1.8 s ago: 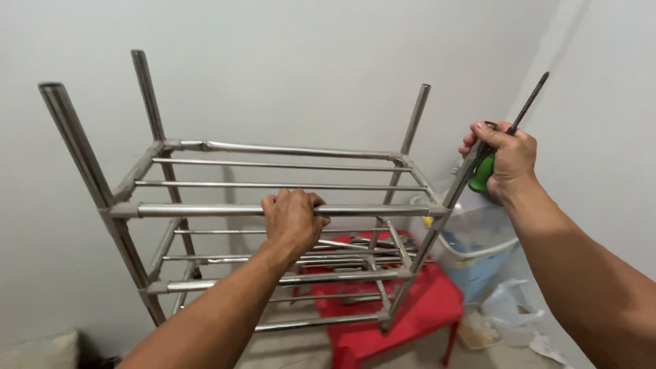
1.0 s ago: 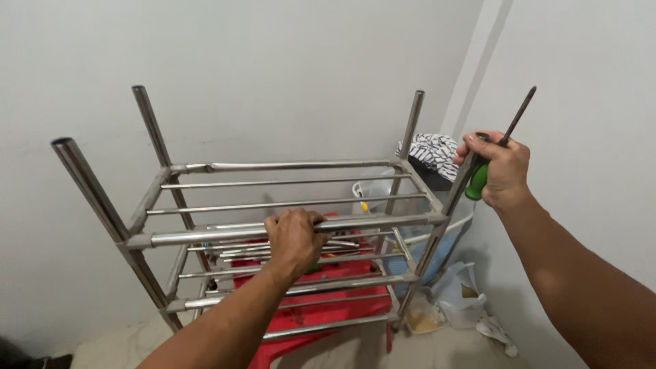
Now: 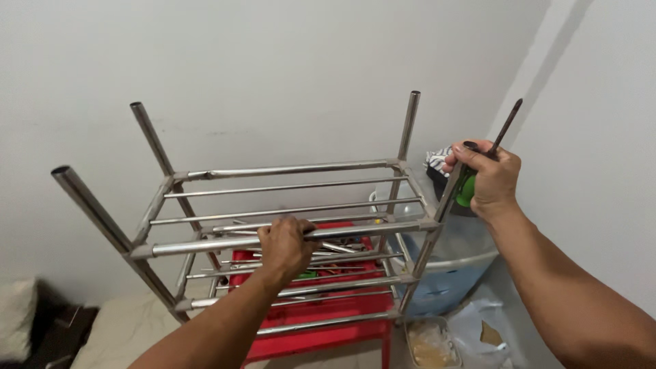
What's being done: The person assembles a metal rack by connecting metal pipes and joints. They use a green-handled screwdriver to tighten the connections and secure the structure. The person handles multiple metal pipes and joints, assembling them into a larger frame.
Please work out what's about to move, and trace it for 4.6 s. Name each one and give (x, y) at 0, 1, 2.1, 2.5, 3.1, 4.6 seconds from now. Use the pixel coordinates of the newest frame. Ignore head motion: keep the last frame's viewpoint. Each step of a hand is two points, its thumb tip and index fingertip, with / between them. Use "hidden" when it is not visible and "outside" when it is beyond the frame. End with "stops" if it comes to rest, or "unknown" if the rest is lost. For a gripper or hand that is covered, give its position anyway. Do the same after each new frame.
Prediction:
metal shoe rack frame: (287, 256) (289, 252) (282, 252) (281, 246) (283, 238) (283, 244)
green-handled screwdriver: (487, 160) (479, 167) (473, 166) (457, 171) (452, 169) (425, 174)
short steel pipe: (454, 182) (449, 187) (445, 188) (434, 188) (426, 184) (426, 171)
left hand: (320, 246)/(314, 232) (317, 245)/(311, 234) (390, 239)/(373, 233) (411, 232)/(400, 225) (423, 224)/(405, 224) (420, 212)/(407, 200)
right hand: (459, 148)/(458, 147) (454, 154)/(453, 154) (446, 154)/(446, 152) (432, 162)/(428, 167) (433, 162)/(431, 167) (398, 164)/(419, 155)

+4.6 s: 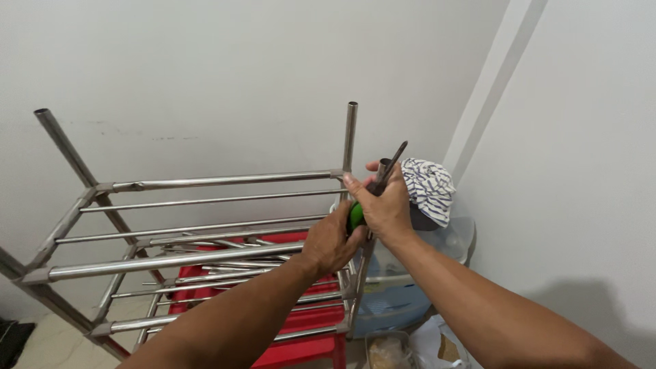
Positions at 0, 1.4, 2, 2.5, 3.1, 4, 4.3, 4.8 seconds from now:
metal shoe rack frame: (213, 266) (238, 265) (220, 254) stops
green-handled screwdriver: (375, 189) (254, 203) (266, 234) (265, 302) (254, 277) (246, 299) (237, 299) (253, 333)
left hand: (369, 229)/(357, 215) (252, 247)/(232, 240) (195, 270)/(215, 239) (182, 264)/(210, 242) (198, 300)/(197, 276) (182, 300)/(186, 286) (178, 300)/(181, 285) (176, 301)/(180, 285)
right hand: (346, 178)/(370, 169) (283, 206)/(290, 194) (237, 255)/(239, 251) (254, 322)/(252, 301) (244, 293)/(248, 283) (240, 314)/(238, 302) (226, 316)/(226, 305) (239, 306)/(234, 305)

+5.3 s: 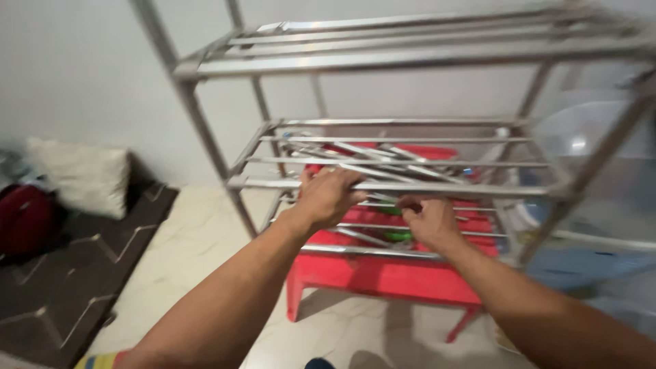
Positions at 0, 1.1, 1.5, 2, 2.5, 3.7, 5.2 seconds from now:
metal shoe rack frame: (395, 154) (395, 154) (395, 154) (363, 186) (352, 169) (340, 170) (350, 162)
left hand: (363, 197)/(363, 180) outside outside outside outside outside outside
right hand: (405, 211)/(400, 205) outside (647, 201)/(614, 167) (602, 166)/(592, 165) (581, 138)/(588, 132) (575, 120)/(597, 123) (595, 105)/(615, 100)

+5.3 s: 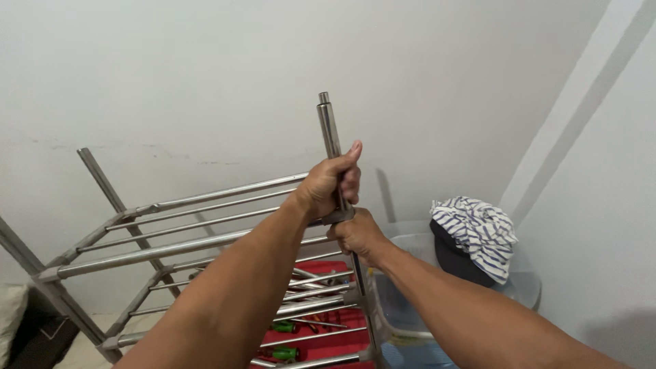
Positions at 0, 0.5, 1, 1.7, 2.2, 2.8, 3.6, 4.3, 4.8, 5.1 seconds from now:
metal shoe rack frame: (213, 275) (215, 274) (211, 271) (210, 272) (218, 268) (216, 267) (229, 268) (222, 285) (228, 292) (238, 287)
short steel pipe: (333, 157) (333, 154) (340, 158) (342, 156) (347, 155) (343, 154) (327, 86) (308, 190) (256, 208) (237, 228)
left hand: (356, 143)/(346, 175) (354, 139)/(354, 169) (365, 144)/(367, 172) (373, 157)/(385, 162) (373, 154)/(372, 159) (361, 155)/(366, 159) (353, 85)/(355, 101) (315, 206)/(310, 213) (261, 223)/(259, 220) (247, 241)/(237, 244)
right hand: (328, 234)/(335, 232) (329, 221)/(334, 228) (333, 233)/(341, 231) (335, 234)/(345, 231) (338, 230)/(344, 230) (335, 224)/(343, 232) (344, 240)/(348, 239) (346, 257)/(349, 252) (348, 260)/(350, 257) (353, 257)/(358, 242)

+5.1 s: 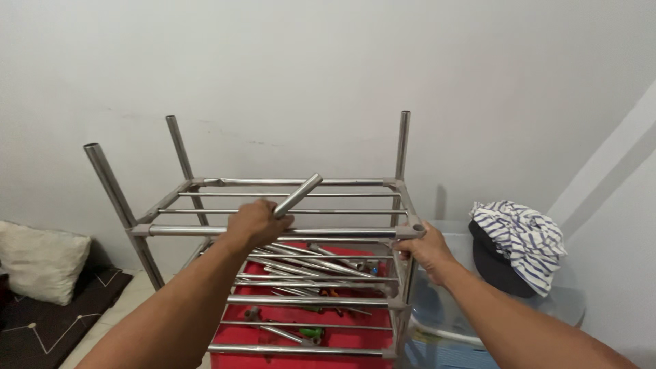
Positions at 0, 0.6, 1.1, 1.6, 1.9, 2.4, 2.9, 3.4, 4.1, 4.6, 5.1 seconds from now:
metal shoe rack frame: (287, 261) (279, 266) (275, 260) (273, 237) (271, 235) (264, 231) (269, 224) stops
short steel pipe: (284, 206) (306, 223) (349, 174) (366, 168) (364, 167) (359, 173) stops
left hand: (294, 220)/(283, 221) (315, 236)/(306, 242) (356, 186)/(342, 193) (374, 176)/(362, 183) (377, 173)/(361, 188) (381, 178)/(364, 192) stops
right hand: (394, 245)/(399, 231) (415, 223)/(411, 205) (407, 209)/(412, 194) (393, 203)/(396, 209) (400, 185)/(405, 182) (384, 145)/(394, 156) (383, 148)/(395, 153) (381, 137)/(390, 149) (384, 150)/(399, 152) (379, 140)/(386, 156) (379, 149)/(390, 154)

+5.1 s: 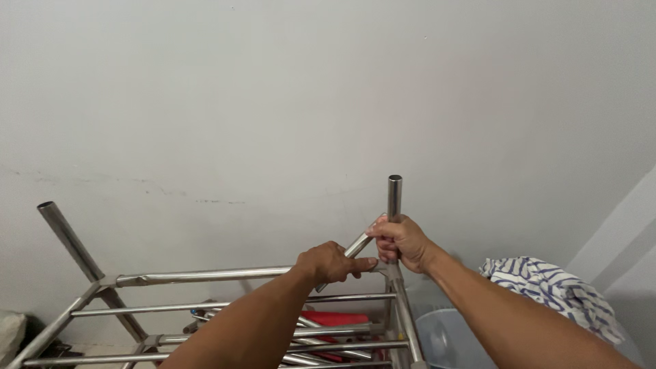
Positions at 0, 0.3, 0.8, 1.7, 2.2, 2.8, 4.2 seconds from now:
metal shoe rack frame: (228, 332) (222, 331) (227, 333) (221, 331) (214, 341) (219, 360) (213, 365)
left hand: (377, 264)/(353, 279) (375, 263)/(350, 277) (376, 263)/(352, 278) (374, 261)/(351, 275) (372, 257)/(356, 269) (379, 254)/(365, 261) (371, 250)/(354, 258)
right hand: (370, 228)/(385, 233) (365, 216)/(374, 228) (369, 227)/(389, 232) (366, 222)/(384, 229) (361, 214)/(372, 222) (375, 212)/(379, 217) (368, 198)/(374, 217)

